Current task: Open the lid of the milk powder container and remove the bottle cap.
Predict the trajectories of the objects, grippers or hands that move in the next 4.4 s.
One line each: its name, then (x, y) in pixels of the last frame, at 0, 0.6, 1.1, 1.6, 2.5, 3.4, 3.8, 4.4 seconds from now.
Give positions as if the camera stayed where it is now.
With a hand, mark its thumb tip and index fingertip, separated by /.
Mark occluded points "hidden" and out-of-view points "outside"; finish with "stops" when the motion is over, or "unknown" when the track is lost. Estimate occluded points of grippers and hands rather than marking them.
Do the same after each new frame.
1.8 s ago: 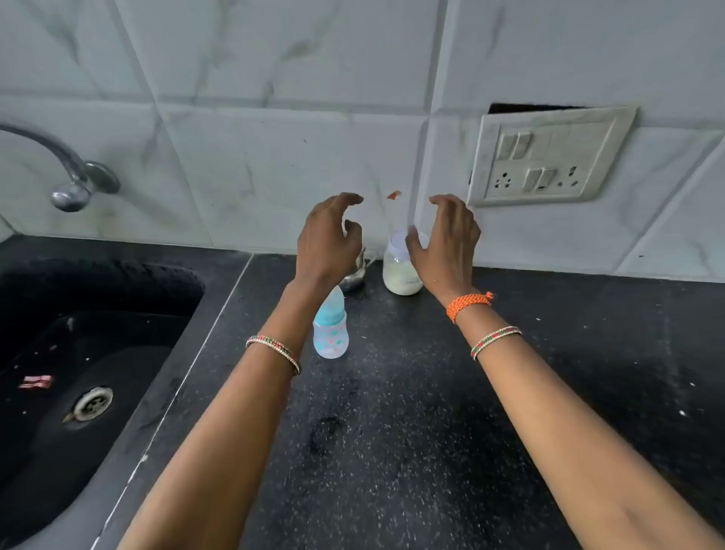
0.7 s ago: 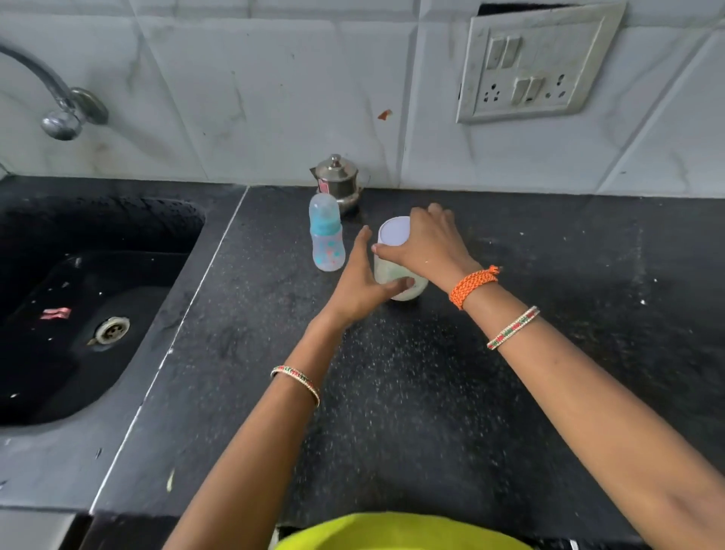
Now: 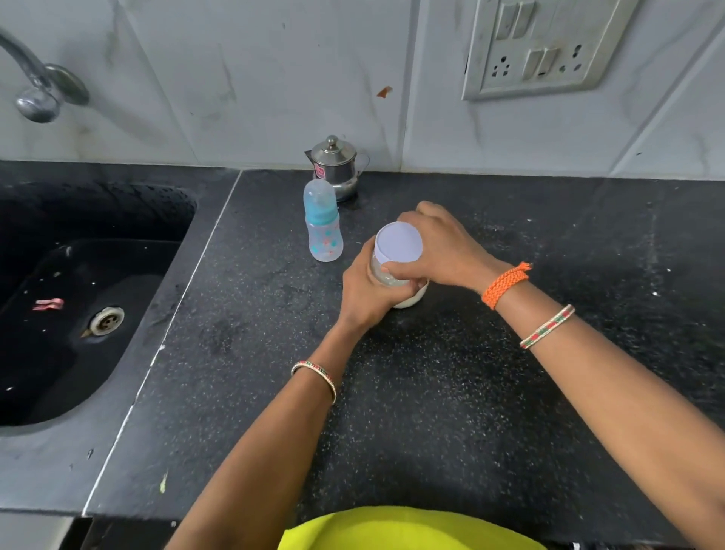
clear milk powder jar: (401, 278) (403, 282) (405, 282) (403, 282) (409, 239) stops
round lavender jar lid: (399, 243) (395, 247) (398, 251) (396, 250) (413, 223) (408, 333) (412, 323) (412, 323)
patterned baby bottle: (325, 239) (325, 239) (325, 239) (325, 239) (325, 239) (325, 239) (325, 239) (303, 294)
clear dome bottle cap: (319, 194) (319, 194) (319, 194) (319, 194) (319, 194) (319, 194) (319, 194) (310, 227)
teal bottle ring with nipple: (322, 213) (322, 213) (322, 213) (322, 213) (322, 213) (322, 213) (322, 213) (304, 256)
left hand: (420, 284)/(393, 236) (417, 290)/(388, 244) (417, 291)/(388, 243) (420, 288)/(387, 240) (414, 290)/(377, 217) (335, 298)/(323, 256) (292, 266)/(271, 223) (316, 280)/(320, 281)
right hand: (382, 269)/(401, 235) (394, 261)/(409, 236) (424, 268)/(378, 229) (407, 287)/(376, 214) (395, 248)/(414, 189) (391, 278)/(405, 267) (290, 203)/(320, 173) (279, 233)/(313, 240)

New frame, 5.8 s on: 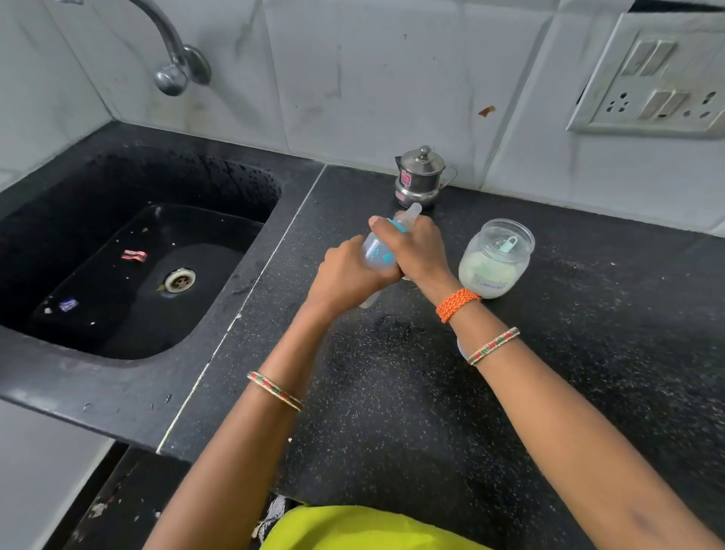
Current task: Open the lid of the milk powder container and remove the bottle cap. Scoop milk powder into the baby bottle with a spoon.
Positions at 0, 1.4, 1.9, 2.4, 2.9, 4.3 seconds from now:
patterned baby bottle: (378, 252) (351, 274) (360, 275) stops
teal bottle ring with nipple: (399, 225) (407, 275) (419, 312) stops
left hand: (402, 266)/(377, 263) (378, 279)/(345, 262) (383, 252)/(336, 229) (497, 270)/(462, 208) (503, 282)/(484, 229) (489, 286)/(474, 234)
right hand: (372, 217)/(386, 244) (382, 284)/(398, 268) (422, 274)/(422, 262) (516, 213)/(504, 217) (511, 245)/(507, 233) (501, 234)/(509, 225)

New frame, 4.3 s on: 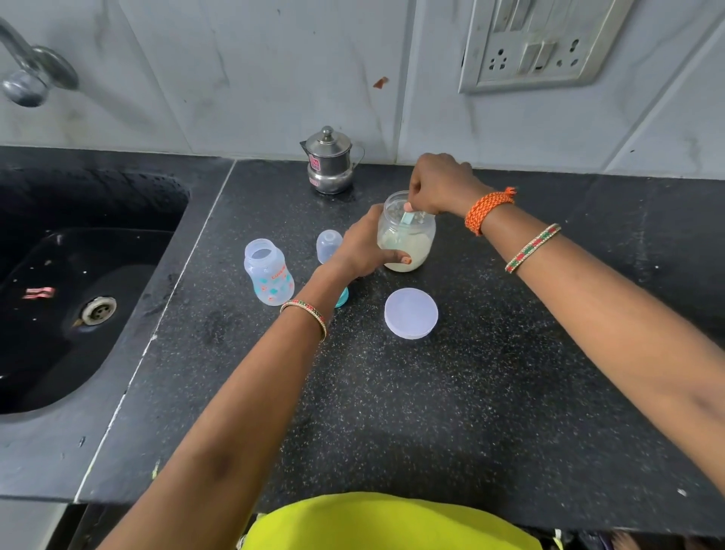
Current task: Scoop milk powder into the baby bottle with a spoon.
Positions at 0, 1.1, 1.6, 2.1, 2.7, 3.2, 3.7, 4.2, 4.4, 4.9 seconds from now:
mint green measuring spoon: (407, 220) (415, 215) (405, 217) (410, 215) (416, 213) (417, 213) (428, 182) (294, 205) (278, 216) (264, 230)
left hand: (407, 257)/(386, 209) (406, 259)/(383, 211) (405, 259)/(383, 212) (406, 260)/(384, 214) (394, 263)/(372, 205) (391, 257)/(376, 203) (343, 219)/(348, 182) (203, 247)/(212, 209) (197, 266)/(204, 226) (225, 277)/(232, 239)
right hand: (405, 205)/(412, 195) (427, 198)/(422, 199) (412, 204)/(405, 203) (419, 204)/(415, 199) (434, 202)/(432, 199) (438, 201)/(436, 199) (459, 174)/(460, 172) (322, 190)/(321, 187) (299, 195)/(299, 194) (269, 205)/(262, 209)

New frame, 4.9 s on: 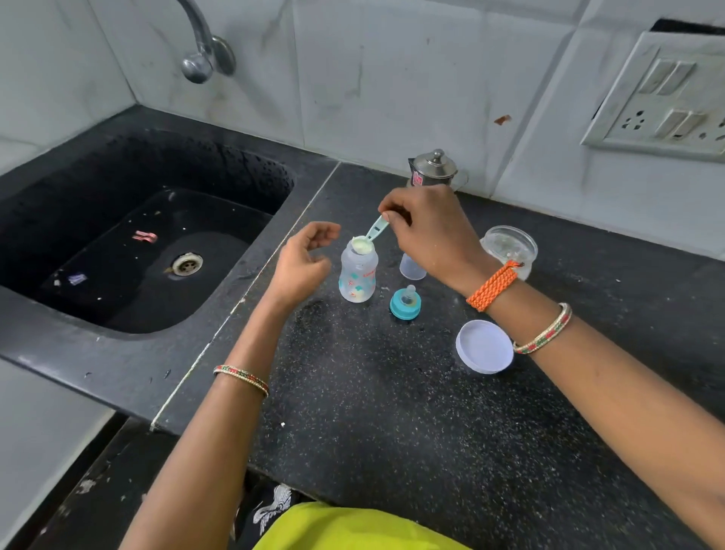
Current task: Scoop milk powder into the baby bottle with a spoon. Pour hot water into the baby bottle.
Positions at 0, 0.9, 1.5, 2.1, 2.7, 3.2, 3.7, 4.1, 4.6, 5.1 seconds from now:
mint green measuring spoon: (375, 230) (369, 244) (376, 237) (536, 228) (499, 259) stops
small lidded steel pot: (433, 174) (433, 174) (433, 174) (433, 174) (433, 174) (433, 174) (433, 178) (445, 176) (456, 159) (439, 235)
left hand: (321, 264)/(337, 231) (367, 282)/(355, 251) (367, 282)/(355, 252) (454, 261)/(428, 198) (480, 246)/(484, 215) (447, 183)/(460, 155) (414, 155)/(425, 142) (397, 150)/(409, 136) (378, 162)/(393, 144) (348, 254)/(346, 246)
right hand: (390, 208)/(381, 211) (403, 249)/(378, 240) (415, 241)/(390, 224) (571, 211)/(574, 215) (504, 238)/(512, 237) (523, 184)/(527, 183) (458, 178)/(461, 175) (477, 171)/(478, 164) (508, 140)/(505, 134) (472, 200)/(470, 190)

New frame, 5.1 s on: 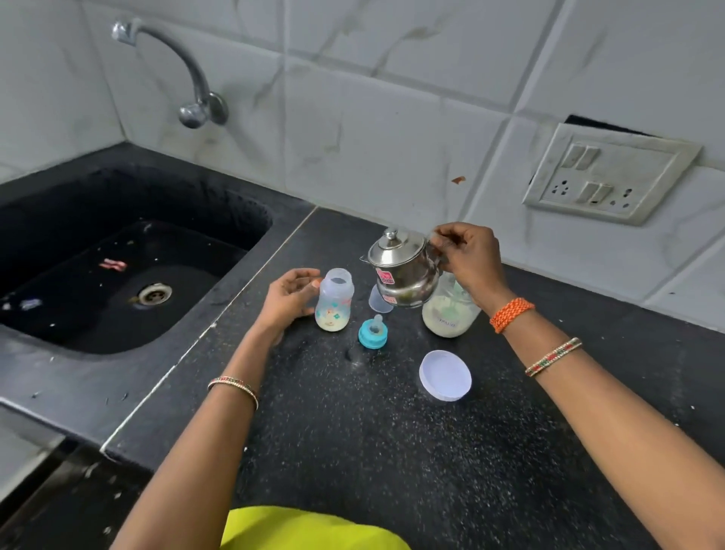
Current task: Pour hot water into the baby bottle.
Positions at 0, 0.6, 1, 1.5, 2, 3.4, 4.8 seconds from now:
left hand: (320, 284)/(320, 277) (323, 307)/(331, 303) (322, 309)/(331, 303) (320, 311)/(331, 303) (310, 316)/(329, 307) (307, 320)/(332, 309) (305, 320)/(330, 311)
right hand: (431, 239)/(430, 231) (419, 239)/(417, 231) (419, 236)/(416, 226) (428, 233)/(423, 223) (431, 230)/(425, 221) (435, 219)/(432, 210) (430, 228)/(428, 218)

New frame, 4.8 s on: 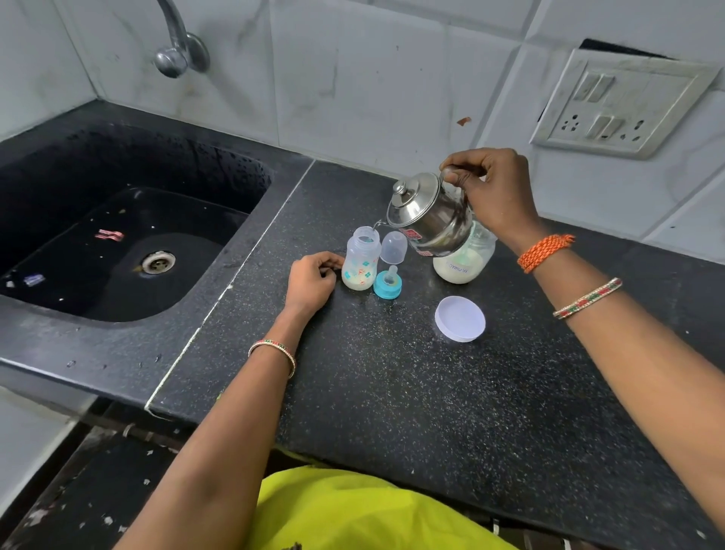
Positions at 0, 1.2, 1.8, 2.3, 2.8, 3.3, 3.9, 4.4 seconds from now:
right hand: (448, 171)/(444, 161) (437, 173)/(432, 166) (437, 174)/(429, 170) (436, 177)/(430, 171) (436, 174)/(428, 170) (439, 164)/(431, 160) (432, 164)/(422, 160) (425, 165)/(413, 163)

